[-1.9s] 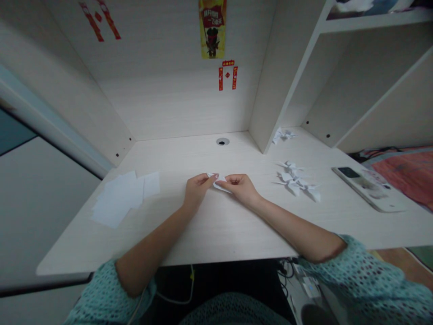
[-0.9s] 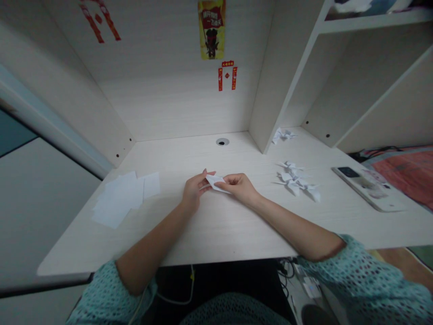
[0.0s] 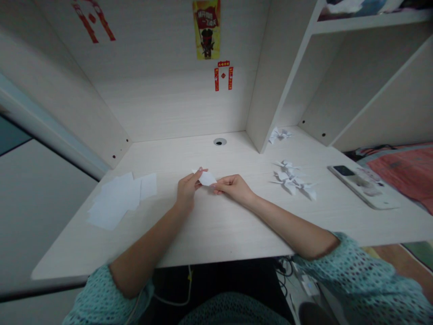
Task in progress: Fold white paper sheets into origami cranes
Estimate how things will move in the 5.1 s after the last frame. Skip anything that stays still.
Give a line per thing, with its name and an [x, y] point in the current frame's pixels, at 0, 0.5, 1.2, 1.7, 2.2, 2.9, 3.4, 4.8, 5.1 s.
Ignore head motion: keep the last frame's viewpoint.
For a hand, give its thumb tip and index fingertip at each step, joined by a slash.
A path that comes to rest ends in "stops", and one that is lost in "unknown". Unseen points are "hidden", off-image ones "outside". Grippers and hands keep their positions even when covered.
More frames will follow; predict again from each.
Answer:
left hand: [203, 170]/[207, 171] [207, 171]/[211, 174] [212, 174]/[214, 176] [212, 175]/[213, 176] [211, 174]/[212, 175] [211, 175]/[213, 176] [209, 174]/[211, 174] [206, 173]/[209, 174] [209, 175]/[212, 178]
right hand: [213, 185]/[213, 190] [219, 179]/[221, 182] [217, 182]/[217, 173] [219, 180]/[216, 169] [224, 177]/[216, 175] [216, 185]/[215, 176] [220, 177]/[223, 180] [218, 179]/[216, 177] [219, 180]/[221, 182]

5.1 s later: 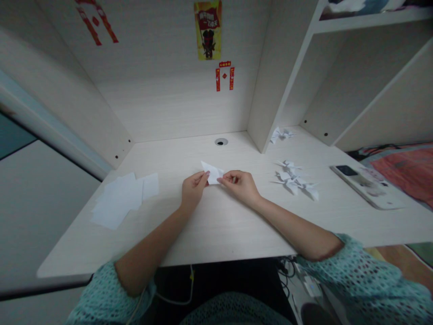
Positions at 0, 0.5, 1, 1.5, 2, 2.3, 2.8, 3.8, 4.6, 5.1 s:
partly folded white origami paper: [213, 173] [214, 174] [214, 174] [214, 175] [217, 181] [218, 182] [218, 183] [215, 177] [216, 178] [211, 177]
left hand: [210, 175]/[213, 178] [210, 177]/[212, 175] [209, 175]/[212, 176] [211, 174]/[213, 173] [214, 177]/[218, 180] [216, 177]/[219, 182] [216, 177]/[220, 183] [219, 181]/[210, 165] [221, 186]/[215, 170] [213, 182]/[208, 170]
right hand: [220, 180]/[222, 182] [219, 180]/[220, 184] [223, 175]/[220, 175] [224, 179]/[221, 171] [227, 186]/[214, 173] [222, 187]/[216, 175] [220, 187]/[216, 174] [226, 183]/[215, 168] [229, 180]/[217, 171] [221, 186]/[215, 171]

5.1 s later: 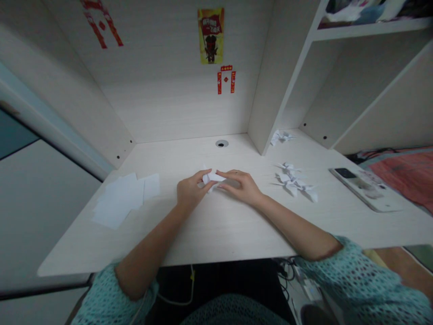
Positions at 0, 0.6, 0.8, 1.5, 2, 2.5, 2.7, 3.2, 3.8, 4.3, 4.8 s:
left hand: [214, 182]/[209, 171] [216, 181]/[213, 171] [215, 181]/[213, 172] [212, 179]/[212, 168] [215, 183]/[217, 173] [217, 181]/[219, 171] [219, 183]/[220, 172] [217, 181]/[218, 172] [220, 182]/[216, 167] [214, 179]/[210, 172] [210, 178]/[206, 171]
right hand: [222, 186]/[216, 172] [224, 183]/[216, 176] [224, 183]/[216, 176] [225, 176]/[221, 169] [219, 188]/[219, 166] [224, 182]/[220, 171] [226, 180]/[221, 171] [225, 180]/[220, 174] [220, 183]/[218, 171] [217, 187]/[217, 171] [216, 185]/[214, 184]

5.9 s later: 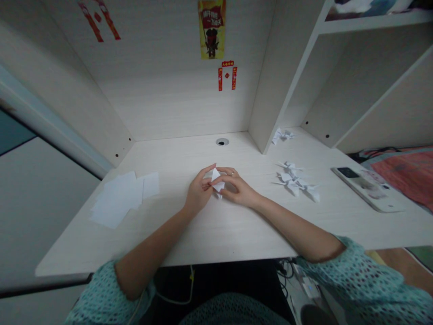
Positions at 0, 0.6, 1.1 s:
right hand: [219, 192]/[211, 185] [221, 183]/[219, 179] [223, 181]/[222, 179]

